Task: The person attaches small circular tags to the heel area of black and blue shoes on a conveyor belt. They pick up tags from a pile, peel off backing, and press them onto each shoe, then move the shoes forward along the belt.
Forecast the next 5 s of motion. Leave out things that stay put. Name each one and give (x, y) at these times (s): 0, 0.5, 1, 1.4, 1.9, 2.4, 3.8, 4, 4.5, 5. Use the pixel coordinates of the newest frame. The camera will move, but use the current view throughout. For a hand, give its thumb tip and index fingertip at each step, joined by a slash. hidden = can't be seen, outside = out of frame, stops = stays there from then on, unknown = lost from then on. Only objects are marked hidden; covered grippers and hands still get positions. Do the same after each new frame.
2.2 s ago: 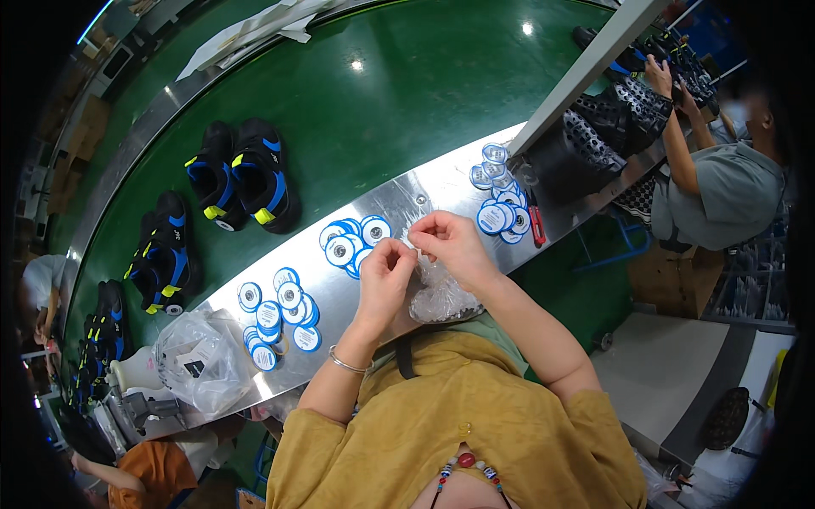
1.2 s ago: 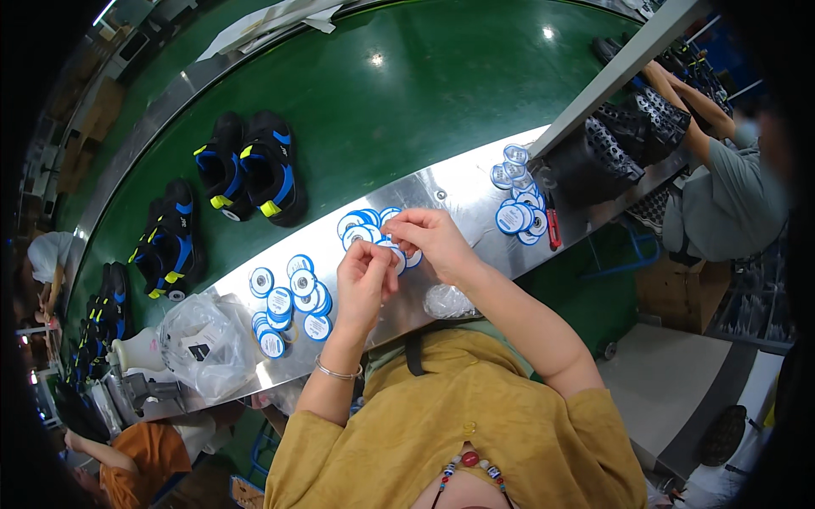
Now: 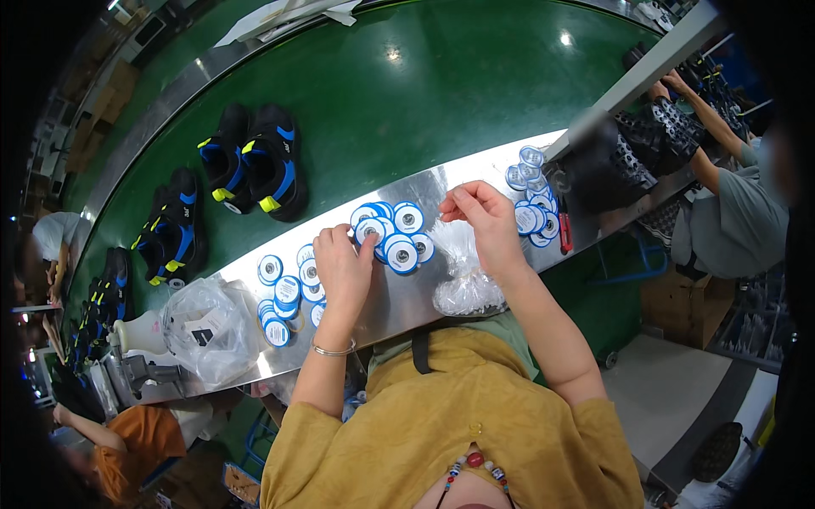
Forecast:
round blue and white tag: (369, 233) (361, 233) (371, 230) (390, 227) (406, 222) (422, 219) (500, 248) stops
thin clear plastic tag fastener: (444, 207) (434, 211) (401, 238) (404, 228) hidden hidden hidden hidden hidden hidden
left hand: (371, 240)/(349, 230) (362, 235)/(356, 233) (372, 230)/(368, 229) (387, 231)/(382, 227) (397, 233)/(396, 223) (403, 219)/(405, 216) (530, 342)/(529, 339) stops
right hand: (458, 190)/(450, 196) (442, 203)/(435, 210) (407, 237)/(410, 245) (408, 229)/(411, 238) (411, 242)/(414, 239) (422, 236)/(420, 237) (501, 238)/(502, 237) stops

